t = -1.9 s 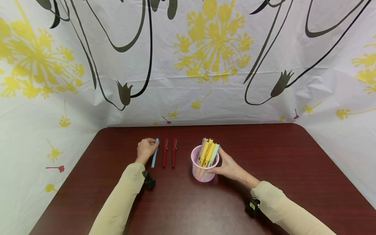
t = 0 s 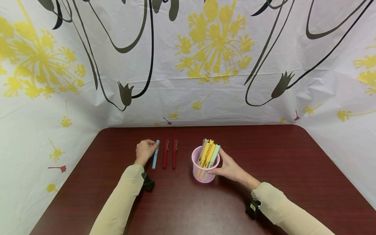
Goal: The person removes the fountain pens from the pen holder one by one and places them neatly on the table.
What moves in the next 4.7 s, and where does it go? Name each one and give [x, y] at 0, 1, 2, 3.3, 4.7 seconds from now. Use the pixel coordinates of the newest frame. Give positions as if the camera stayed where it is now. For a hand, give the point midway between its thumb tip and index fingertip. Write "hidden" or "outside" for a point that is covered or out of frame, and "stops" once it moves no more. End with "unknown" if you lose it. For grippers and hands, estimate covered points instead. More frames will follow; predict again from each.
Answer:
left hand: [160, 144] [160, 144] [167, 138] [210, 147] [212, 152]

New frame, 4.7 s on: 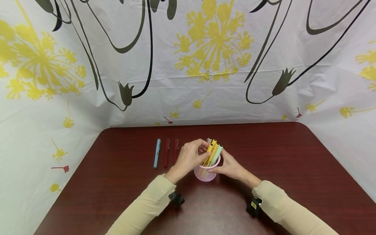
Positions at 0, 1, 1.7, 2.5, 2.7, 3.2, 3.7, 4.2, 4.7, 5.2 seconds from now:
yellow fountain pen: [208, 154] [201, 148] [195, 144] [174, 143] [169, 144] [158, 148] [150, 151] [148, 153] stops
left hand: [213, 151] [203, 137] [193, 132] [173, 130] [169, 131] [160, 134] [154, 137] [152, 140] [153, 142] [153, 144]

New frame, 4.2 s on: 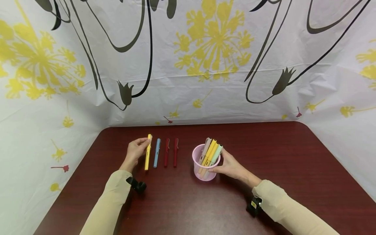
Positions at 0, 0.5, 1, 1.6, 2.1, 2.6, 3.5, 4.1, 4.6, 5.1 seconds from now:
left hand: [152, 139] [153, 142] [153, 143] [153, 143] [152, 143] [152, 143] [150, 143] [161, 136] [190, 138] [211, 147]

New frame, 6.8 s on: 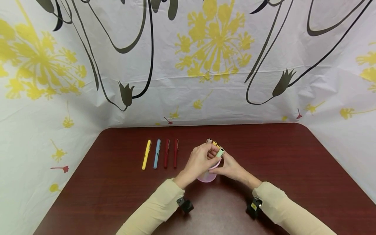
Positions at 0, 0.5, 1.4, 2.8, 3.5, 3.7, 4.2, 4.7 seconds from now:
mint green fountain pen: [219, 154] [219, 154] [208, 151] [192, 144] [179, 147] [174, 148] [161, 148] [149, 150]
left hand: [222, 156] [222, 155] [211, 142] [188, 131] [177, 133] [172, 133] [159, 134] [150, 135]

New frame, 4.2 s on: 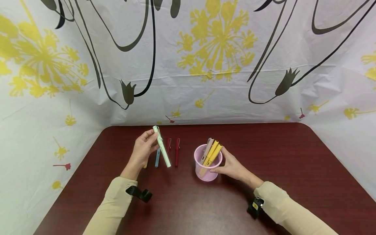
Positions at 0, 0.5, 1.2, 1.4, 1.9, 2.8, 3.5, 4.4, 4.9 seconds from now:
mint green fountain pen: [162, 147] [150, 149] [140, 151] stops
left hand: [161, 132] [152, 134] [144, 138] [143, 140] [144, 141] [145, 142] [144, 142] [144, 142] [146, 138]

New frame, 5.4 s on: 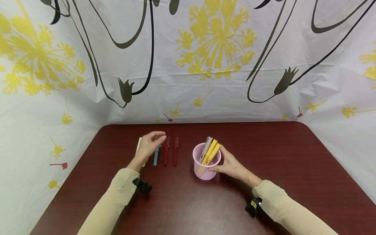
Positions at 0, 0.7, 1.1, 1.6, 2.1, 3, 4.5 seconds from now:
yellow fountain pen: [213, 153] [213, 153] [213, 153] [213, 153] [217, 152] [218, 153] [206, 143]
left hand: [168, 135] [204, 144] [216, 149] [219, 151] [221, 153] [221, 154] [210, 134]

